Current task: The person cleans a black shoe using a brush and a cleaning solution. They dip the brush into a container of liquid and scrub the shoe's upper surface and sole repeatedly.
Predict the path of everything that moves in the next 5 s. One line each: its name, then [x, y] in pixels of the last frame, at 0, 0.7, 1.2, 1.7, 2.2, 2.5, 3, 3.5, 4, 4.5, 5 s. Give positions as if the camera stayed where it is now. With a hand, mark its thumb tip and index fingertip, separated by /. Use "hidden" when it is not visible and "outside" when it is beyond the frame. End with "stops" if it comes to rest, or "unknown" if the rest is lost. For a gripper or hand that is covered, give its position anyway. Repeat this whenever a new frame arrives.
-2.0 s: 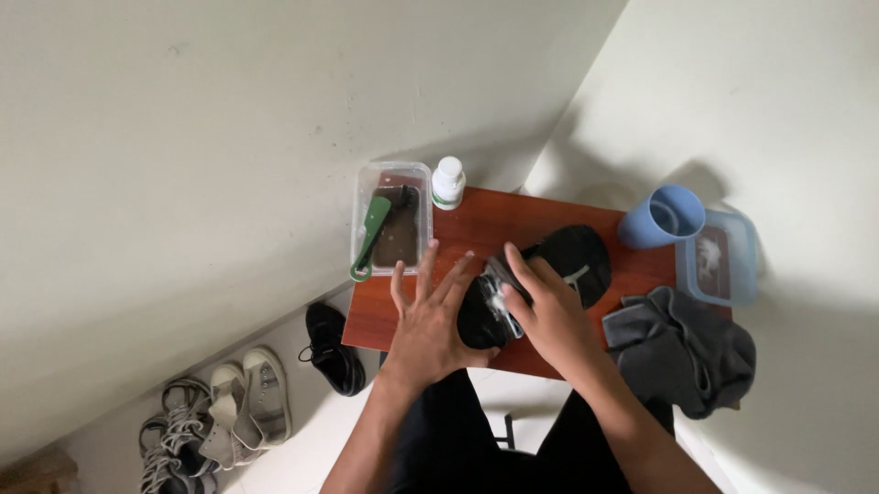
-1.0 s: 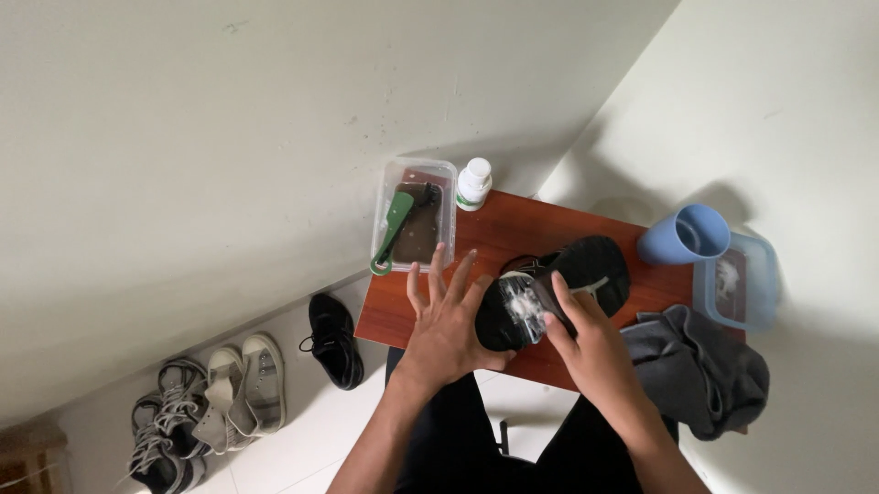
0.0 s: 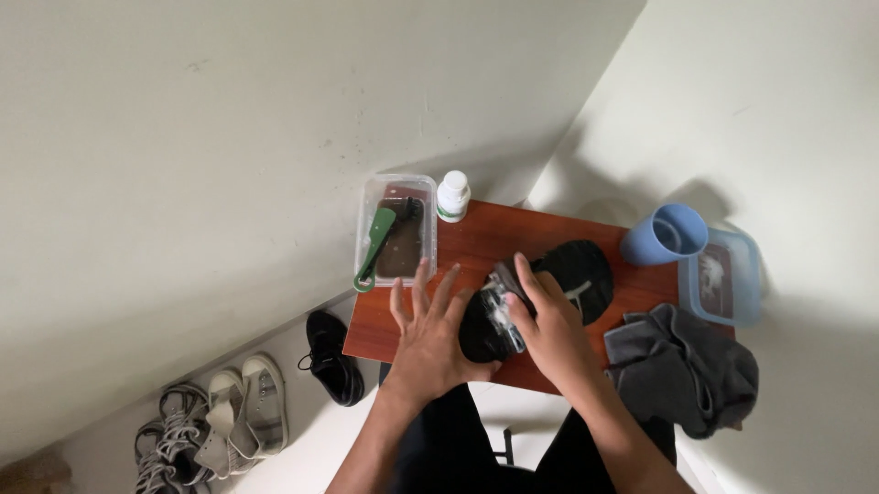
dark brown scrub brush: [512, 294] [505, 319] [492, 287] [525, 296] [564, 355] [528, 321] [510, 328] [525, 311] [512, 317] [521, 317] [542, 297]
right hand: [509, 295]/[515, 254] [501, 338]/[504, 295] [487, 290]/[492, 248] [518, 308]/[530, 262] [560, 369]/[577, 321] [537, 339]/[523, 308] [486, 351]/[499, 317] [505, 329]/[522, 297] [493, 335]/[504, 304] [502, 337]/[515, 305] [515, 316]/[535, 284]

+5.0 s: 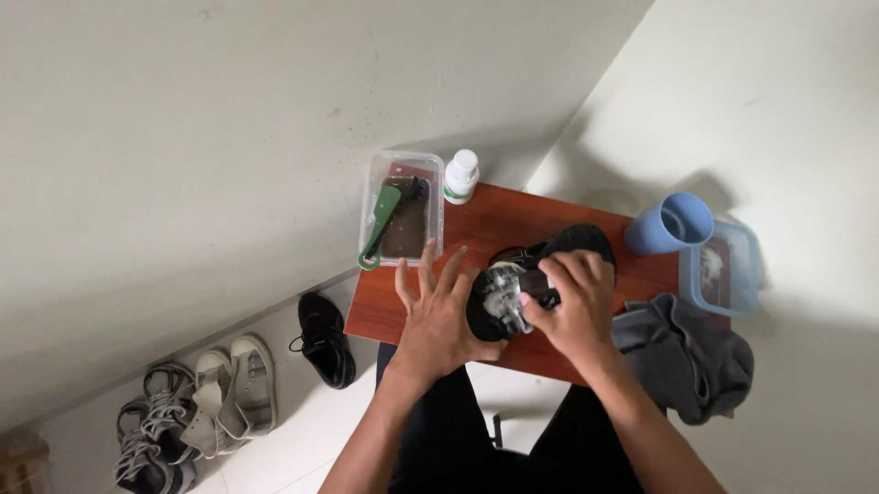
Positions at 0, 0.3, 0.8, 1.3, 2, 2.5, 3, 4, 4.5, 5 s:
dark brown scrub brush: [547, 281] [548, 281] [525, 297] [542, 287] [557, 274] [515, 296] [526, 306] [502, 269] [545, 349] [521, 329]
right hand: [520, 299]/[540, 268] [524, 297]/[543, 267] [499, 314]/[512, 284] [518, 303]/[535, 275] [536, 288]/[551, 259] [516, 316]/[522, 273] [525, 327]/[527, 282] [499, 286]/[506, 247] [541, 373]/[550, 330] [518, 353]/[526, 311]

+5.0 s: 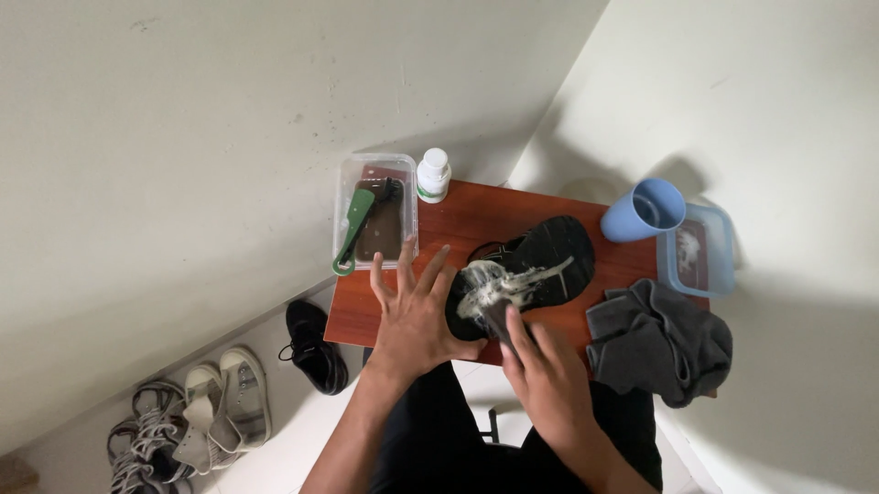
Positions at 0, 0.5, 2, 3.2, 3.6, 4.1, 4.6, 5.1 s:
dark brown scrub brush: [504, 327] [490, 257] [493, 254] [522, 323] [489, 290] [491, 261] [519, 337] [481, 281]
right hand: [503, 350]/[508, 308] [486, 268]/[494, 229] [490, 264]/[502, 226] [519, 343]/[533, 294] [489, 305]/[497, 263] [486, 274]/[496, 232] [514, 362]/[522, 314] [480, 297]/[487, 258]

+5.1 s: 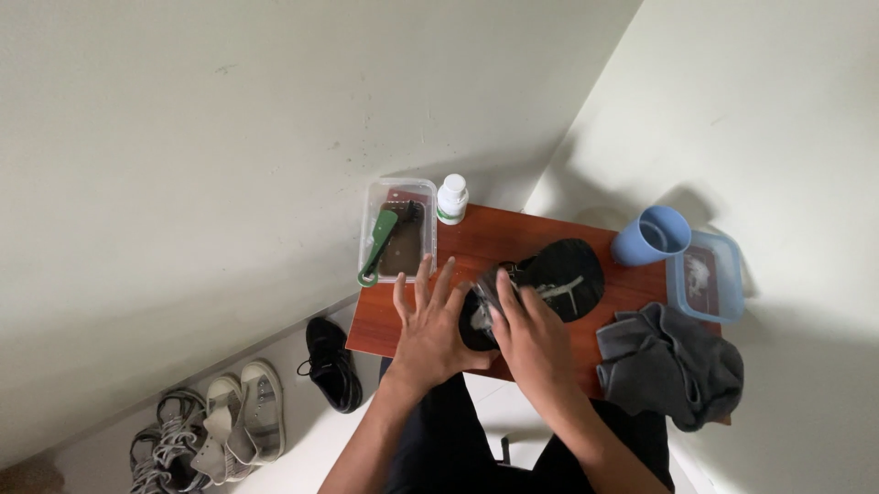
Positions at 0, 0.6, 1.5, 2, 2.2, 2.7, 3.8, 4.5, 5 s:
dark brown scrub brush: [494, 295] [494, 299] [494, 287] [502, 312] [490, 290] [515, 332] [498, 291] [497, 294] [516, 324]
right hand: [493, 311]/[500, 273] [496, 313]/[502, 276] [492, 303]/[503, 266] [498, 328]/[509, 290] [487, 303]/[496, 266] [512, 351]/[518, 311] [498, 307]/[504, 271] [495, 305]/[505, 266] [512, 348]/[521, 305]

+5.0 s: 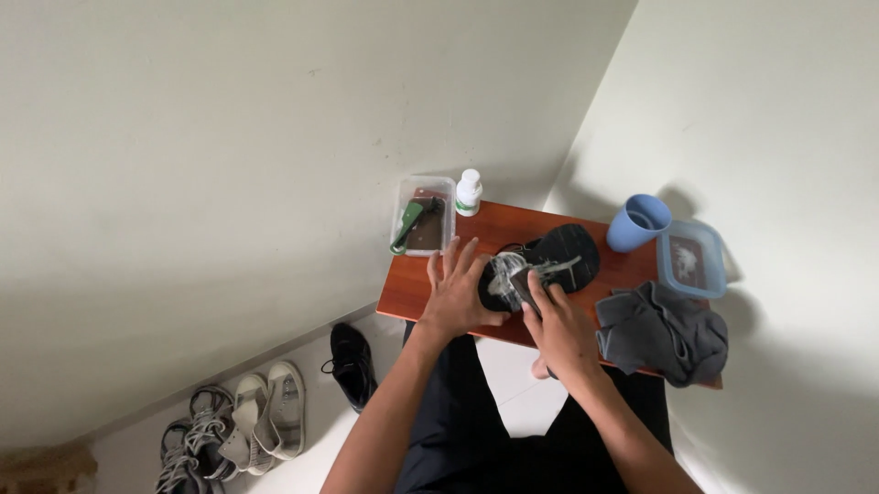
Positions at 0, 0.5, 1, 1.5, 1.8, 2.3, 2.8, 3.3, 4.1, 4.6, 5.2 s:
dark brown scrub brush: [526, 290] [514, 273] [508, 266] [526, 291] [509, 265] [510, 279] [531, 298] [511, 265] [506, 264] [527, 293] [532, 298]
right hand: [523, 310]/[530, 274] [514, 285]/[521, 253] [507, 273]/[514, 242] [521, 307]/[528, 273] [510, 273]/[517, 243] [513, 292]/[515, 261] [529, 315]/[533, 278] [510, 275]/[517, 242] [507, 273]/[515, 242] [526, 309]/[533, 276] [528, 317]/[535, 279]

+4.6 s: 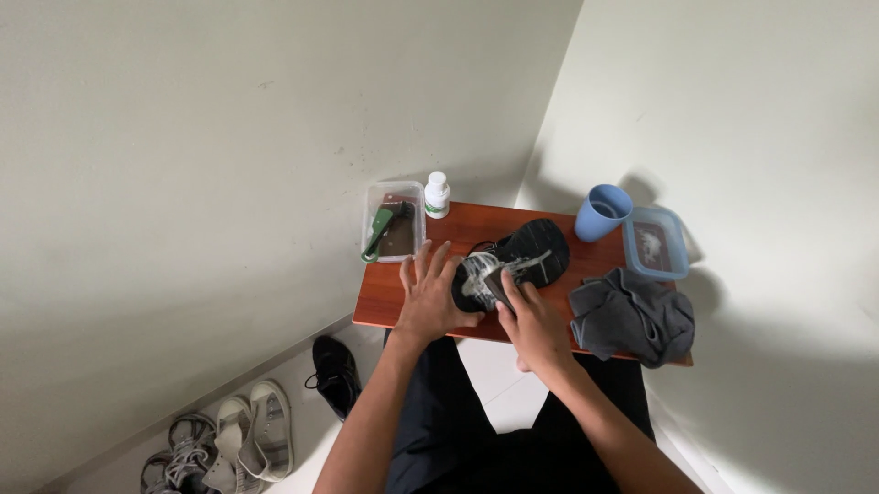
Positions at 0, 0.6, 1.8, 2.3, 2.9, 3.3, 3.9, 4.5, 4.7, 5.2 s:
dark brown scrub brush: [500, 290] [505, 294] [510, 299] [487, 290] [499, 288] [488, 299] [491, 298] [488, 297] [490, 298] [529, 294]
right hand: [500, 305]/[504, 272] [502, 313]/[506, 275] [508, 318]/[512, 281] [486, 304]/[492, 272] [496, 297]/[507, 268] [487, 312]/[494, 280] [490, 313]/[497, 279] [488, 312]/[492, 279] [487, 309]/[493, 277] [536, 287]/[536, 272]

